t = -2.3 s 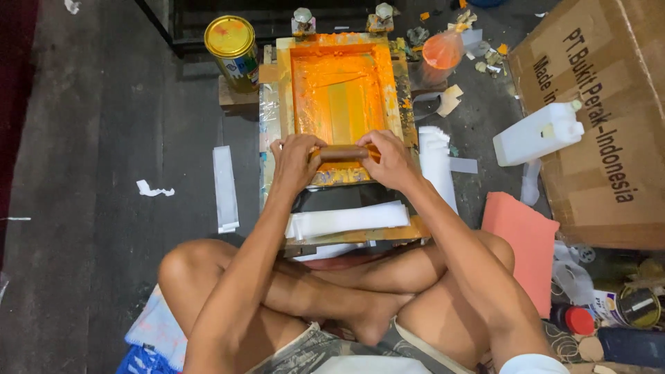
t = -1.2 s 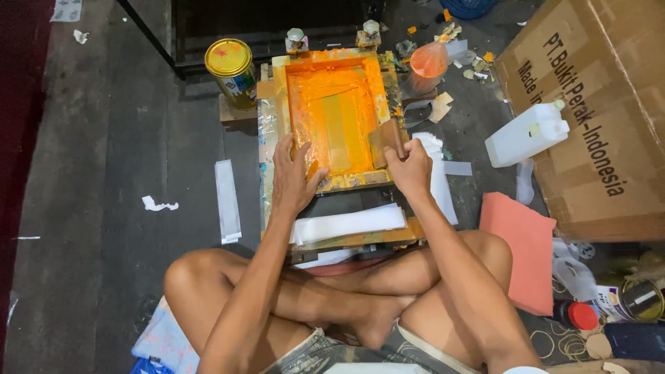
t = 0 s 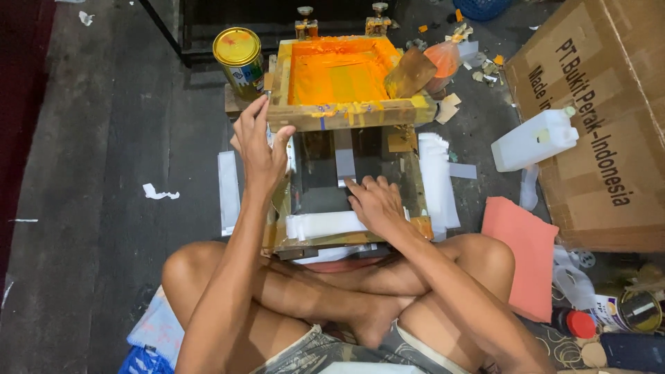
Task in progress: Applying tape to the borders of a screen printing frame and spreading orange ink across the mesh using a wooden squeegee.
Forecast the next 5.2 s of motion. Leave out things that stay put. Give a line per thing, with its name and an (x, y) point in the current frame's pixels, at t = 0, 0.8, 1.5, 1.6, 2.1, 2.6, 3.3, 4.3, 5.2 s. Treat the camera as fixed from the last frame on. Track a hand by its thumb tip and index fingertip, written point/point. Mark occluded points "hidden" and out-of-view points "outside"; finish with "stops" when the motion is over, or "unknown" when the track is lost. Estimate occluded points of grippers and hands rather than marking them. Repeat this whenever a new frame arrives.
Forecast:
wooden screen printing frame with orange ink: (345, 81) (342, 108) (343, 114) stops
translucent white strip: (344, 158) (362, 201) (236, 166) (221, 169) (234, 181) (242, 182) (236, 183) (227, 185) (227, 185)
translucent white strip: (338, 223) (338, 223) (338, 223) (338, 223) (338, 223) (338, 223) (338, 223) (358, 210) (373, 165)
left hand: (297, 124)/(273, 99) (307, 182)/(285, 153) (188, 149)/(231, 167) (206, 162)/(216, 163) (218, 184)/(223, 186) (224, 195)/(224, 211) (233, 186)/(236, 192) (344, 210)/(349, 202) (341, 185)/(344, 183)
right hand: (351, 197)/(349, 190) (379, 172)/(369, 165) (225, 176)/(209, 168) (213, 197)/(200, 192) (229, 196)/(235, 186) (249, 202)/(252, 194) (246, 196)/(246, 180) (373, 215)/(370, 198) (393, 161)/(393, 162)

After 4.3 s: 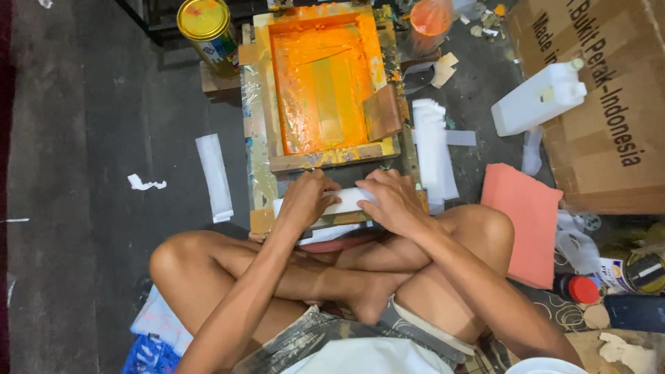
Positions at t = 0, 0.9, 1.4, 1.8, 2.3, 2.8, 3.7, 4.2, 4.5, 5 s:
wooden squeegee: (382, 112) (382, 112) (382, 112) (382, 112) (382, 112) (382, 112) (382, 112) (366, 94) (330, 74) (318, 70)
wooden screen printing frame with orange ink: (326, 87) (326, 87) (325, 88) (324, 77) (328, 50) (330, 50) (325, 91) (324, 80) stops
translucent white strip: (346, 201) (356, 155) (370, 178) (364, 192) (324, 139) (333, 135) hidden hidden hidden hidden
left hand: (332, 201)/(337, 192) (325, 177)/(328, 175) (289, 177)/(260, 144) (276, 155)/(255, 129) (264, 103)/(236, 73) (268, 102)/(241, 73) (290, 181)/(273, 157) (303, 109)/(292, 92) (305, 92)/(294, 70) (299, 80)/(299, 65)
right hand: (362, 205)/(359, 187) (380, 148)/(380, 148) (376, 164)/(367, 153) (364, 175)/(356, 174) (341, 185)/(338, 177) (342, 179)/(341, 169) (373, 157)/(374, 171) (368, 108)/(374, 93) (346, 82)/(339, 66) (328, 77)/(329, 59)

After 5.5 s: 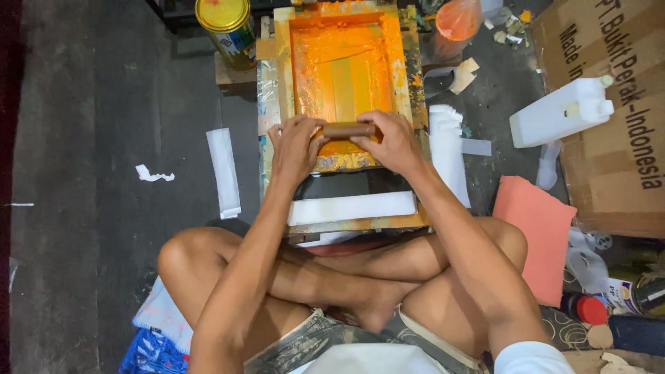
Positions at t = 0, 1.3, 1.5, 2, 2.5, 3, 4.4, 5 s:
wooden squeegee: (347, 131) (348, 64) (349, 66) (347, 97) (349, 136) (350, 102) (351, 131) (350, 79)
left hand: (324, 136)/(325, 128) (328, 89)/(323, 72) (323, 85)/(324, 70) (317, 108)/(322, 91) (328, 145)/(321, 130) (331, 120)/(323, 101) (331, 139)/(323, 123) (331, 101)/(323, 86)
right hand: (354, 136)/(359, 119) (360, 86)/(368, 48) (359, 79)/(363, 66) (361, 102)/(363, 91) (361, 140)/(364, 118) (363, 115)/(373, 79) (363, 139)/(369, 124) (362, 91)/(367, 70)

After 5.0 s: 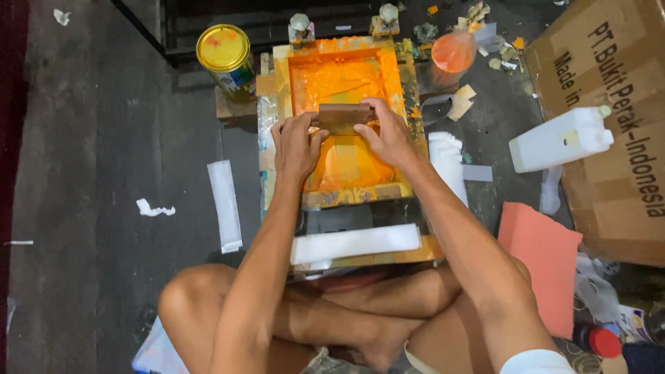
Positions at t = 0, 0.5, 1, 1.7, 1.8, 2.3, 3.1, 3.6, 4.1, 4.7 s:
wooden squeegee: (344, 117) (339, 124) (342, 171) (340, 173) (341, 170) (342, 112) (340, 153) (347, 182) (344, 159) (342, 102)
left hand: (326, 132)/(318, 117) (318, 134)/(318, 119) (318, 178)/(319, 163) (327, 185)/(316, 175) (328, 183)/(318, 173) (330, 128)/(317, 116) (316, 160)/(322, 146) (325, 188)/(319, 178) (324, 175)/(313, 144) (320, 109)/(320, 94)
right hand: (357, 124)/(362, 104) (356, 127)/(355, 117) (354, 177)/(358, 159) (357, 187)/(364, 160) (357, 186)/(363, 158) (357, 125)/(364, 98) (364, 161)/(357, 141) (365, 192)/(366, 167) (359, 175)/(366, 143) (358, 105)/(353, 90)

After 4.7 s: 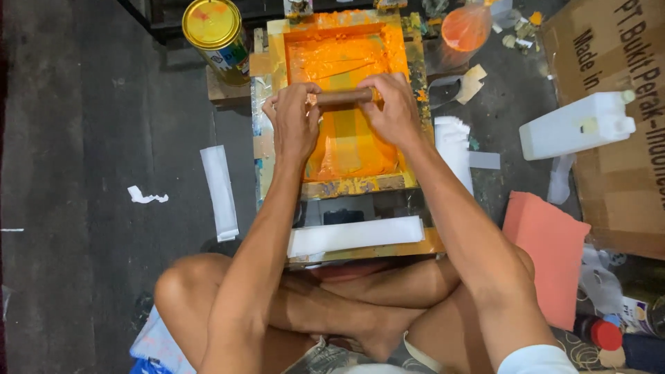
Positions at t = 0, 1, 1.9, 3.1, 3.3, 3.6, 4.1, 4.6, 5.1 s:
wooden squeegee: (343, 98) (342, 182) (345, 117) (343, 175) (347, 193) (346, 189) (342, 135) (341, 97) (342, 143)
left hand: (320, 104)/(320, 88) (319, 195)/(320, 174) (327, 142)/(317, 116) (317, 185)/(323, 170) (321, 203)/(325, 191) (325, 201)/(323, 191) (322, 147)/(316, 122) (321, 104)/(321, 91) (318, 154)/(323, 136)
right hand: (360, 100)/(355, 84) (363, 192)/(366, 184) (362, 134)/(371, 93) (363, 176)/(362, 174) (368, 197)/(365, 194) (367, 200)/(363, 175) (361, 149)/(363, 114) (356, 105)/(353, 88) (363, 147)/(355, 138)

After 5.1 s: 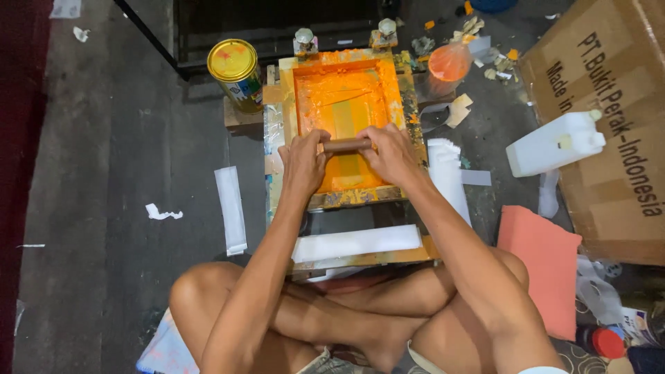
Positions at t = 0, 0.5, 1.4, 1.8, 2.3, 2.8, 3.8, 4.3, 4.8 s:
wooden squeegee: (346, 145) (351, 188) (347, 156) (344, 119) (346, 125) (346, 178) (345, 164) (346, 129) (347, 157)
left hand: (325, 155)/(329, 139) (325, 199)/(331, 179) (331, 169)/(324, 147) (328, 130)/(321, 110) (323, 134)/(327, 120) (322, 188)/(327, 173) (327, 179)/(324, 157) (325, 136)/(329, 127) (324, 165)/(327, 152)
right hand: (364, 149)/(357, 141) (369, 192)/(365, 185) (367, 168)/(364, 140) (362, 131)/(360, 102) (361, 128)/(362, 115) (366, 182)/(365, 170) (365, 175)/(361, 146) (362, 134)/(364, 120) (370, 159)/(367, 150)

